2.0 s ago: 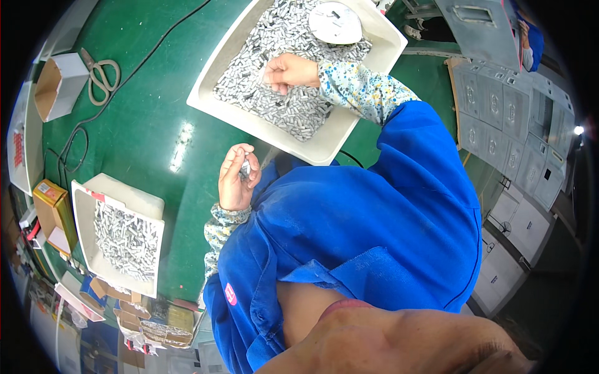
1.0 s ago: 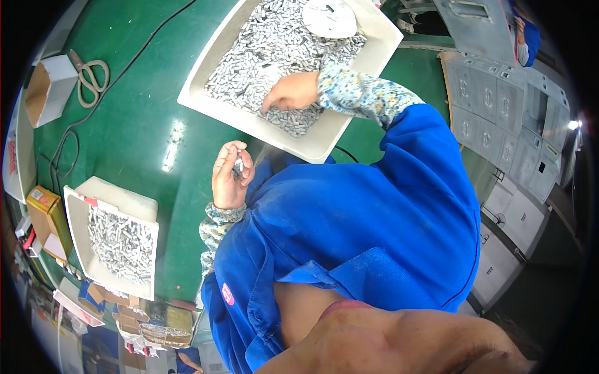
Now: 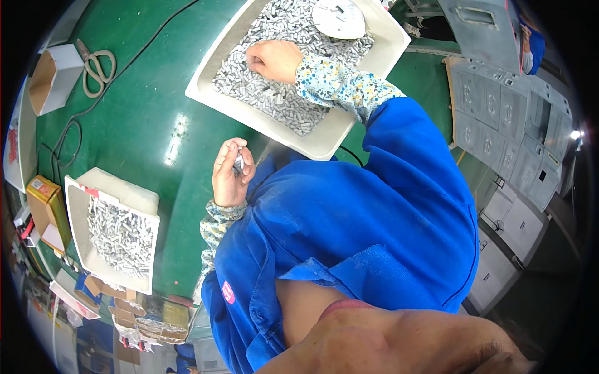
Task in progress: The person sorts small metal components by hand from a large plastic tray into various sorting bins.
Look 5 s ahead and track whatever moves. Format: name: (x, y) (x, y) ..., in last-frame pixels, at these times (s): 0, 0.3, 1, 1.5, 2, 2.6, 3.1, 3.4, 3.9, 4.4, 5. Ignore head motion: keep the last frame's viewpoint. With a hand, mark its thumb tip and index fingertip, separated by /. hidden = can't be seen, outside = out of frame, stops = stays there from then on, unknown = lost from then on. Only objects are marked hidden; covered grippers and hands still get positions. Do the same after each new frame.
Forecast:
right hand: (256, 67)/(257, 65) (248, 69)/(253, 64) (249, 65)/(253, 60) (240, 76)/(241, 72) (264, 90)/(263, 83) (271, 57)/(264, 45) (285, 59)/(277, 41) (287, 55)/(279, 45) (255, 83)/(255, 79) (260, 143)/(253, 136) (281, 84)/(284, 81)

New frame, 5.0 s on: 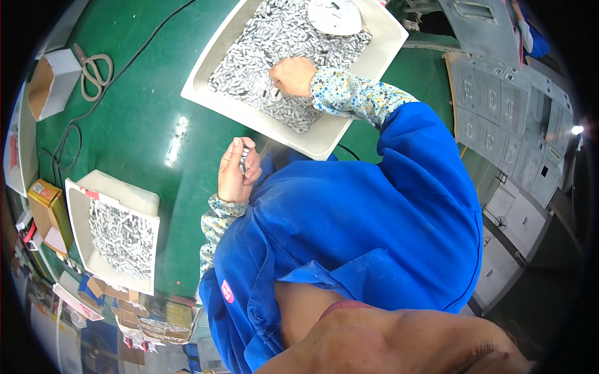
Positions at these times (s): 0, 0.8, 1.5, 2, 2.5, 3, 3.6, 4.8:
right hand: (279, 82)/(282, 79) (265, 92)/(256, 89) (247, 99)/(246, 93) (248, 100)/(245, 95) (246, 109)/(241, 115) (253, 166)/(245, 161) (276, 82)/(275, 81) (275, 81)/(274, 78)

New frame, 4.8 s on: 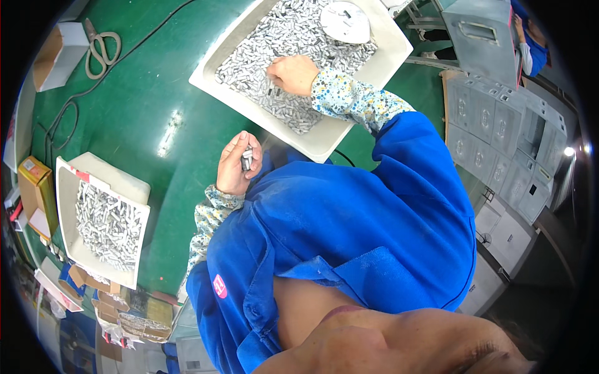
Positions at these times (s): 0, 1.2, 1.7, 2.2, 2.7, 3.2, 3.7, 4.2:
right hand: (280, 80)/(280, 77) (271, 74)/(273, 74) (279, 72)/(273, 65) (284, 72)/(278, 74) (266, 118)/(265, 118) (261, 138)/(253, 134) (278, 76)/(275, 75) (250, 78)/(248, 74)

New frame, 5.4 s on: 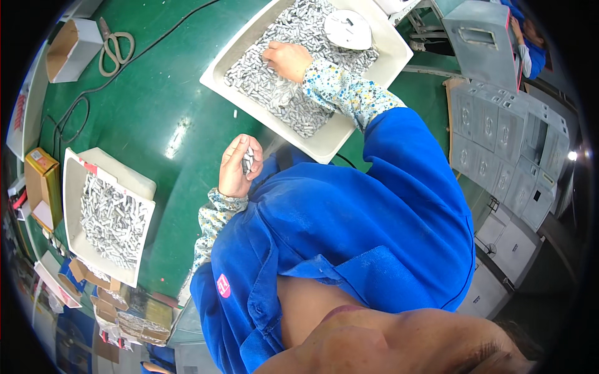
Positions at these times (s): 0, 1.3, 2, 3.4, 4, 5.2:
left hand: (241, 135)/(254, 147) (226, 105)/(223, 106) (245, 128)/(260, 128) (246, 132)/(256, 142) (247, 130)/(255, 138) (242, 121)/(253, 126)
right hand: (271, 63)/(268, 60) (275, 68)/(269, 66) (262, 144)/(254, 138) (284, 66)/(285, 65) (282, 63)/(282, 63) (263, 107)/(259, 107)

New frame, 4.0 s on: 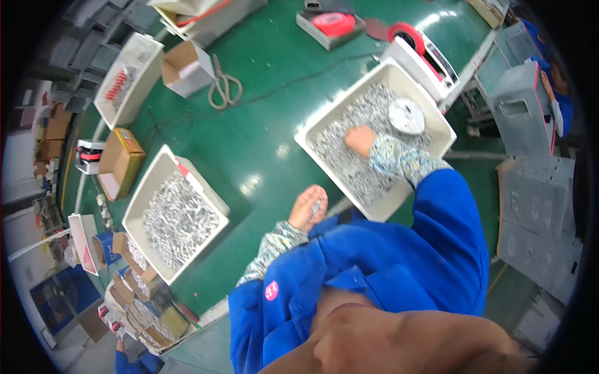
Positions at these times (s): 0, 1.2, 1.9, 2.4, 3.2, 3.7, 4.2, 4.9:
handful of small metal parts: (316, 207) (316, 200) (322, 200) (313, 197) (317, 215) (318, 232) (314, 246) (318, 247)
small silver metal part: hidden (331, 169) (330, 183) (339, 171) (345, 183) hidden hidden hidden
left hand: (318, 188)/(324, 196) (318, 178)/(326, 184) (325, 180)/(328, 185) (310, 179)/(317, 186) (313, 197)/(321, 202) (312, 211)/(322, 219) (306, 227)/(313, 237) (310, 227)/(319, 236)
right hand: (353, 140)/(353, 140) (335, 170)/(332, 171) (334, 189)/(337, 184) (343, 176)/(332, 172) (346, 187)/(342, 183) (392, 157)/(390, 153) (378, 139)/(377, 136) (389, 160)/(386, 158)

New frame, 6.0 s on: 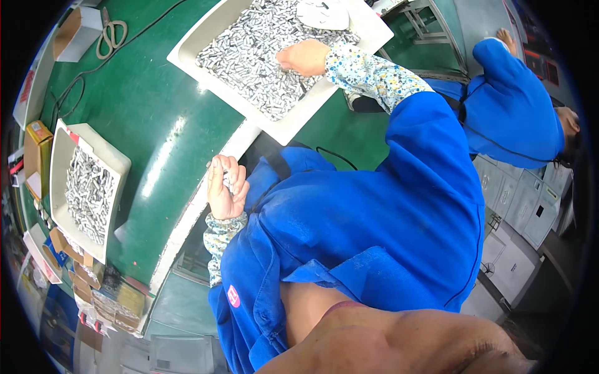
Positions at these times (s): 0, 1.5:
handful of small metal parts: (227, 180) (220, 202)
left hand: (214, 159)/(226, 167) (205, 187)/(215, 191)
right hand: (289, 70)/(287, 67) (280, 86)/(279, 77)

